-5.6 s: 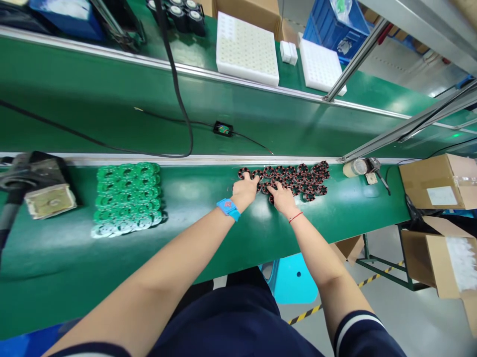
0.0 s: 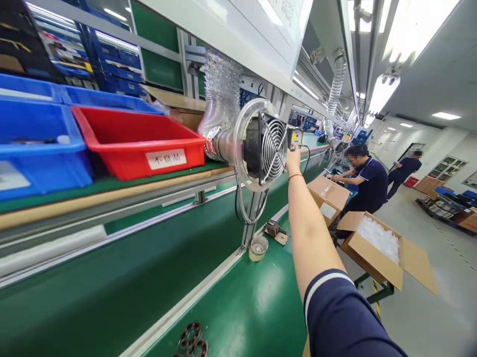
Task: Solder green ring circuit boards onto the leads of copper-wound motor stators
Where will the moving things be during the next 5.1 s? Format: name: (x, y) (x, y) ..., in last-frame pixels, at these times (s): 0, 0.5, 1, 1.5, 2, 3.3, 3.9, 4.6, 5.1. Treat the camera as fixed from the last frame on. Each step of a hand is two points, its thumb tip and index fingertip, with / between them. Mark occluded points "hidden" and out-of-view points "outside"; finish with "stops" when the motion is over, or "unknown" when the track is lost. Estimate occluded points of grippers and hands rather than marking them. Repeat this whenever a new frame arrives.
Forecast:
short row of copper-wound stators: hidden outside outside (172, 353) outside stops

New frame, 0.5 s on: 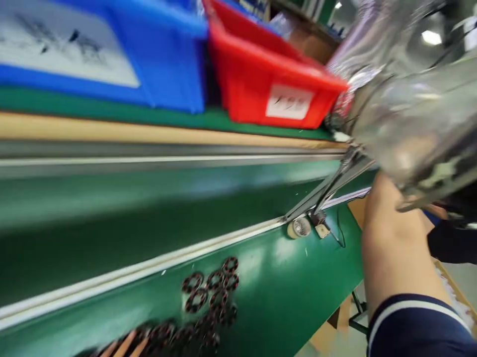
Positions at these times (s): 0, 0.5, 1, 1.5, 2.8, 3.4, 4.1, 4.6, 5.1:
bunch of copper-wound stators: hidden (151, 354) (160, 340) outside hidden hidden hidden hidden hidden
short row of copper-wound stators: (212, 279) (212, 279) (212, 275) (109, 348) stops
copper-wound stator: hidden (211, 352) (212, 346) outside stops

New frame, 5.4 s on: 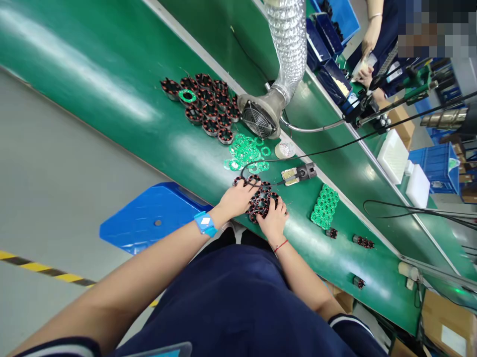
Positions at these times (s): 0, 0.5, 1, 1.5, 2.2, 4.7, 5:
bunch of copper-wound stators: (258, 198) (258, 201) (256, 197) (229, 191) (193, 137) hidden hidden
copper-wound stator: (359, 283) (359, 283) (359, 283) (359, 283) (359, 283) (358, 287) (351, 263)
left hand: (249, 203)/(261, 185) (264, 196)/(267, 190) (253, 212)/(256, 192) (220, 201)/(226, 184) (175, 129)/(174, 110) (293, 235)/(306, 220) (316, 237)/(320, 230)
right hand: (260, 214)/(271, 199) (261, 214)/(272, 199) (258, 214)/(268, 197) (227, 205)/(239, 186) (181, 147)/(203, 139) (357, 278)/(362, 282) (349, 259)/(357, 256)

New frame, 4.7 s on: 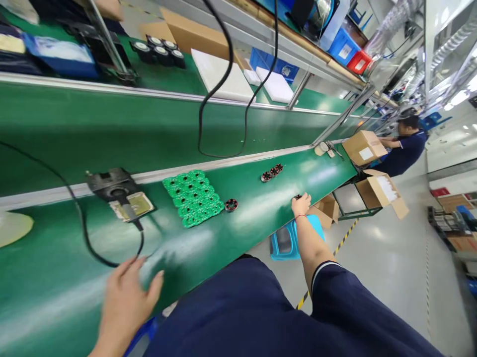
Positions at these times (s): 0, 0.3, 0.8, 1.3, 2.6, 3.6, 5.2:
short row of copper-wound stators: (272, 173) (272, 173) (270, 172) (265, 172) outside hidden hidden
copper-wound stator: (298, 199) (283, 190) hidden hidden hidden hidden hidden
copper-wound stator: (231, 205) (231, 205) (231, 207) (222, 222) hidden hidden hidden
left hand: (164, 270)/(155, 242) (225, 220)/(225, 209) (226, 223)/(230, 213) (225, 231)/(225, 225) outside unknown
right hand: (293, 195)/(299, 192) (281, 190)/(283, 181) (266, 185)/(265, 172) (256, 180)/(259, 172) outside outside unknown

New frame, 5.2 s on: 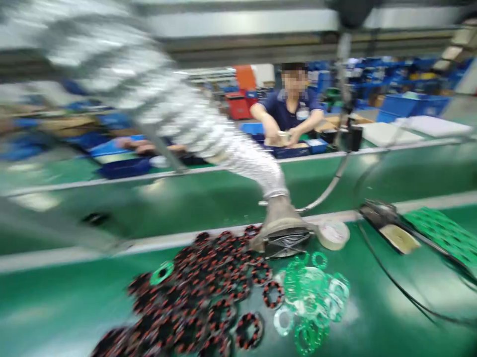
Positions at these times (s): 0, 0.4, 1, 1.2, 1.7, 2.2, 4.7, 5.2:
soldering iron: (414, 233) (414, 233) (414, 233) (414, 233) (412, 226) (419, 231) outside outside

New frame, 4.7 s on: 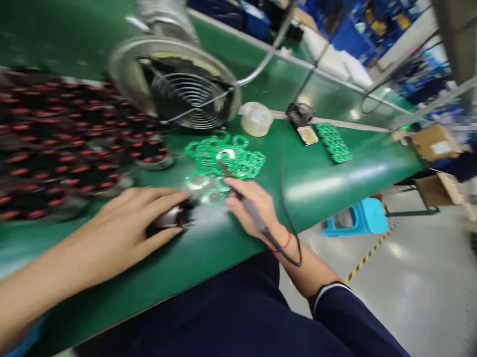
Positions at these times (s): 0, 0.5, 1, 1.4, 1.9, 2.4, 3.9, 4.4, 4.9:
copper-wound stator: (170, 218) (177, 208) (170, 207) (170, 208) (173, 209) (174, 209) (171, 225) (171, 220) (173, 207)
soldering iron: (248, 205) (227, 210) (218, 209) (215, 208) (211, 212) (211, 213) (173, 215) (206, 219) (193, 226)
green ring circuit board: (214, 197) (214, 197) (214, 197) (214, 197) (214, 197) (214, 197) (215, 201) (204, 202) (204, 202)
left hand: (179, 223)/(188, 199) (179, 216)/(189, 192) (171, 216)/(183, 188) (174, 216)/(184, 189) (175, 214)/(190, 191) (176, 216)/(191, 192) (173, 236)/(187, 208) (182, 228)/(189, 203) (179, 215)/(181, 191)
right hand: (216, 201)/(213, 185) (243, 208)/(244, 206) (241, 205)/(243, 202) (242, 202)/(244, 200) (238, 203)/(243, 201) (236, 205)/(242, 202) (215, 212)/(228, 191) (228, 207)/(229, 188) (227, 225)/(233, 219)

